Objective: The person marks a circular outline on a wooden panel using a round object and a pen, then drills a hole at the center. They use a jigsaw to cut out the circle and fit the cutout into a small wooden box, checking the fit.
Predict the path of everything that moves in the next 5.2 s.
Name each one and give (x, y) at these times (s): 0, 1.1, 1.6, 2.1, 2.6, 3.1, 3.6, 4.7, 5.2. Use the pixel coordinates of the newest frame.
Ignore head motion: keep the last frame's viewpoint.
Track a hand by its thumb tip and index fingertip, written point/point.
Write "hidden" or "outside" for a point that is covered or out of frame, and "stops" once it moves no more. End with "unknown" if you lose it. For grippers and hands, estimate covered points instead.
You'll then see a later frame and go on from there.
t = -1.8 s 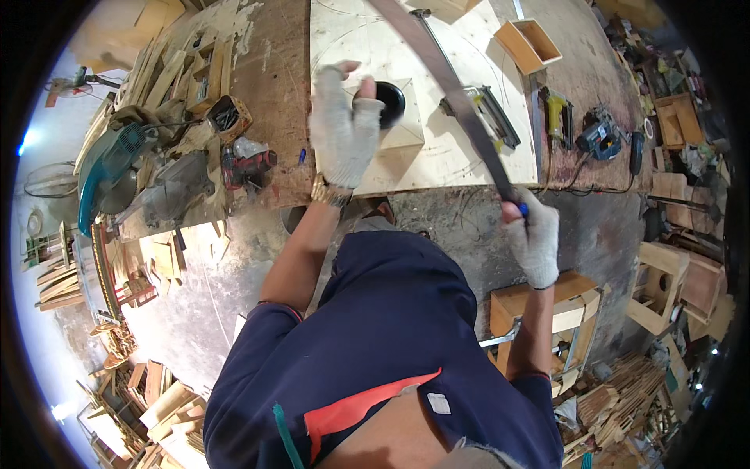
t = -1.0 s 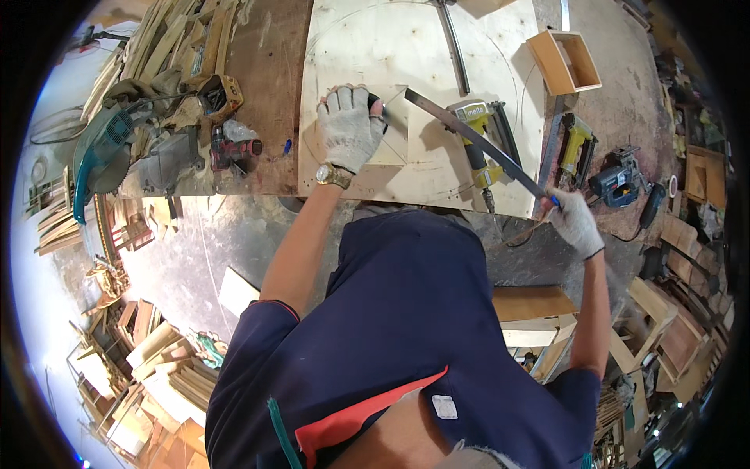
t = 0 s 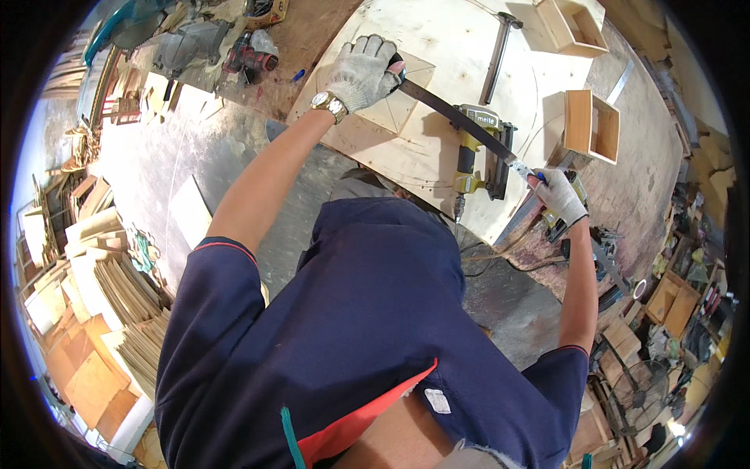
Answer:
long steel ruler: (504, 154) (503, 152) (502, 150) (502, 151) (504, 154) (456, 210) (368, 207) (355, 194) (391, 210)
round black plastic cup: (390, 68) (391, 71) (393, 68) (393, 69) (393, 72) (396, 79) (410, 80) (413, 84) (416, 84)
blue and silver pen: (538, 176) (537, 177) (535, 174) (536, 174) (539, 182) (479, 257) (357, 256) (333, 243) (351, 270)
left hand: (399, 65)/(389, 50) (399, 65)/(390, 49) (401, 65)/(391, 51) (404, 66)/(392, 50) (400, 64)/(390, 51) (407, 68)/(396, 50) (423, 66)/(409, 50) (424, 67)/(414, 50) (426, 69)/(417, 50)
right hand: (529, 178)/(530, 184) (523, 177)/(536, 178) (519, 175)/(535, 178) (520, 174)/(537, 179) (521, 181)/(537, 185) (461, 249)/(477, 261) (346, 240)/(353, 258) (324, 225)/(330, 241) (346, 249)/(346, 268)

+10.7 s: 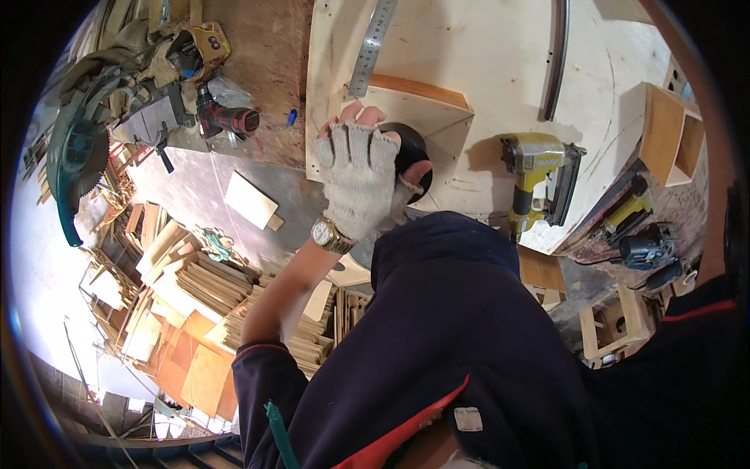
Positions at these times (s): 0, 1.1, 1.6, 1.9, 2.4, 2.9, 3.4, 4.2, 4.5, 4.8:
long steel ruler: (375, 35) outside stops
round black plastic cup: (401, 162) (429, 130) (433, 101) (432, 99) (434, 100) (433, 102) (425, 112) (391, 148) (393, 163) (392, 159)
blue and silver pen: hidden (460, 125) hidden hidden hidden hidden (501, 146) (489, 102) (451, 95) (422, 104)
left hand: (421, 160)/(391, 138) (443, 117)/(421, 90) (456, 108)/(422, 58) (445, 99)/(422, 56) (449, 102)/(420, 61) (452, 102)/(420, 58) (448, 107)/(412, 72) (424, 134)/(340, 53) (432, 161)/(338, 69) (436, 180)/(341, 79)
right hand: outside (421, 147)/(440, 118) (418, 133)/(449, 100) (418, 132)/(448, 108) (416, 131)/(451, 108) (416, 134)/(445, 111) (475, 146)/(471, 127) (497, 104)/(488, 90) (456, 89)/(450, 89) (415, 101)/(421, 97)

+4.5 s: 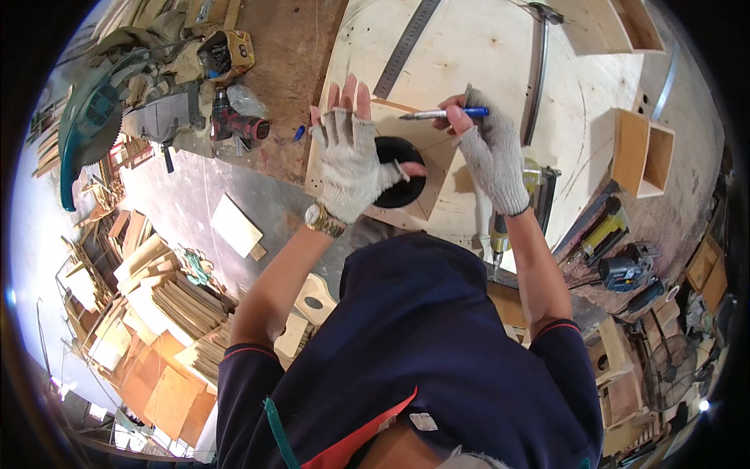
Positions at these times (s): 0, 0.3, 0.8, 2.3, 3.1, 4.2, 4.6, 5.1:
round black plastic cup: (393, 171) (393, 165) (392, 163) (388, 160) (413, 133) (417, 126) (416, 130) (412, 136)
blue and silver pen: (445, 114) (421, 123) (405, 124) (441, 173) (419, 194) (375, 189) (386, 193) (424, 200)
left hand: (425, 176)/(358, 84) (428, 191)/(359, 91) (430, 189)/(360, 90) (418, 149)/(352, 65) (444, 131)/(384, 43) (445, 126)/(390, 39) (445, 128)/(390, 39) (442, 133)/(387, 49)
right hand: (450, 107)/(444, 111) (415, 119)/(420, 119) (393, 125)/(406, 125) (438, 174)/(441, 171) (414, 194)/(418, 192) (368, 184)/(376, 181) (381, 194)/(386, 191) (421, 201)/(426, 198)

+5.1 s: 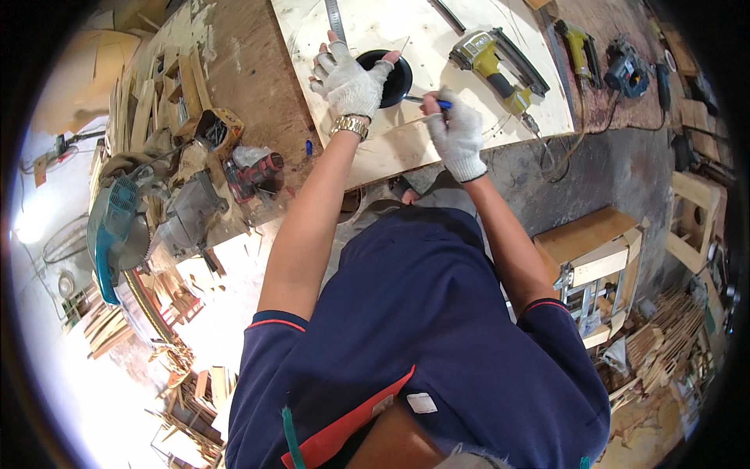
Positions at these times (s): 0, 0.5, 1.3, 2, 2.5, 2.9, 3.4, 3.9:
round black plastic cup: (386, 77) (376, 65) (373, 83) (371, 95) (385, 92) (377, 96) stops
blue and silver pen: (428, 101) (410, 65) (430, 69) (308, 14) (348, 91) (349, 84) (350, 70) (352, 57)
left hand: (400, 57)/(325, 36) (400, 68)/(323, 41) (407, 66)/(374, 35) (419, 44)/(384, 33) (440, 58)/(437, 61) (423, 47)/(403, 42) (419, 50)/(388, 35) (424, 50)/(397, 36)
right hand: (425, 101)/(428, 100) (399, 79)/(408, 65) (418, 84)/(427, 80) outside/(306, 15) (350, 105)/(354, 95) (349, 97)/(354, 88) (349, 80)/(355, 76) (343, 64)/(355, 61)

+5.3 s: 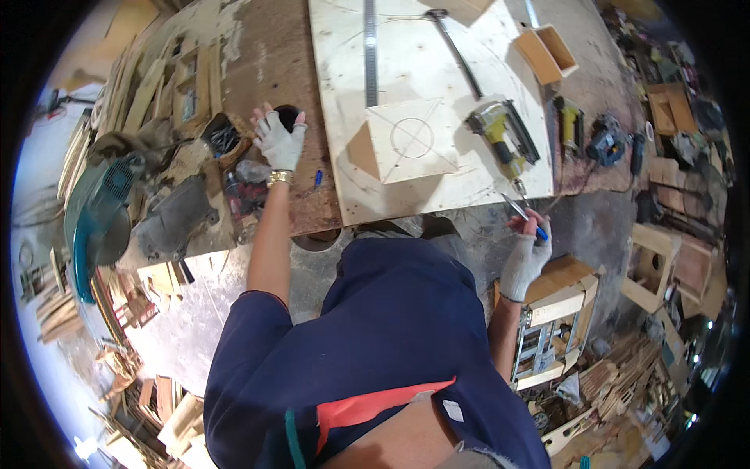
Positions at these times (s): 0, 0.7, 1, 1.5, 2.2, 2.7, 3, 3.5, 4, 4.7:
blue and silver pen: (524, 216) (477, 203) (474, 203) (467, 208) (461, 216) (466, 214) hidden hidden hidden hidden
small blue pen cap: (318, 177) (320, 172) (393, 203) (415, 211) (427, 222) (445, 222) hidden hidden hidden hidden
red and black cordless drill: (243, 193) (243, 193) (243, 193) (243, 193) (243, 193) (243, 193) (243, 193) (243, 193) (261, 204) (425, 257)
left hand: (302, 115)/(267, 102) (322, 181)/(314, 171) (383, 199)/(387, 196) (400, 209)/(405, 210) (416, 220)/(416, 224) (442, 234)/(438, 221) (377, 196)/(361, 184) (246, 166)/(231, 174) (239, 193)/(225, 200) (352, 250)/(317, 186)
right hand: (534, 221)/(528, 214) (482, 200)/(475, 198) (489, 200)/(478, 196) (483, 203)/(472, 201) (472, 208)/(462, 211) (478, 201)/(468, 210) (635, 189)/(633, 177) (600, 191)/(603, 180) (600, 173)/(594, 138) (379, 212)/(348, 240)

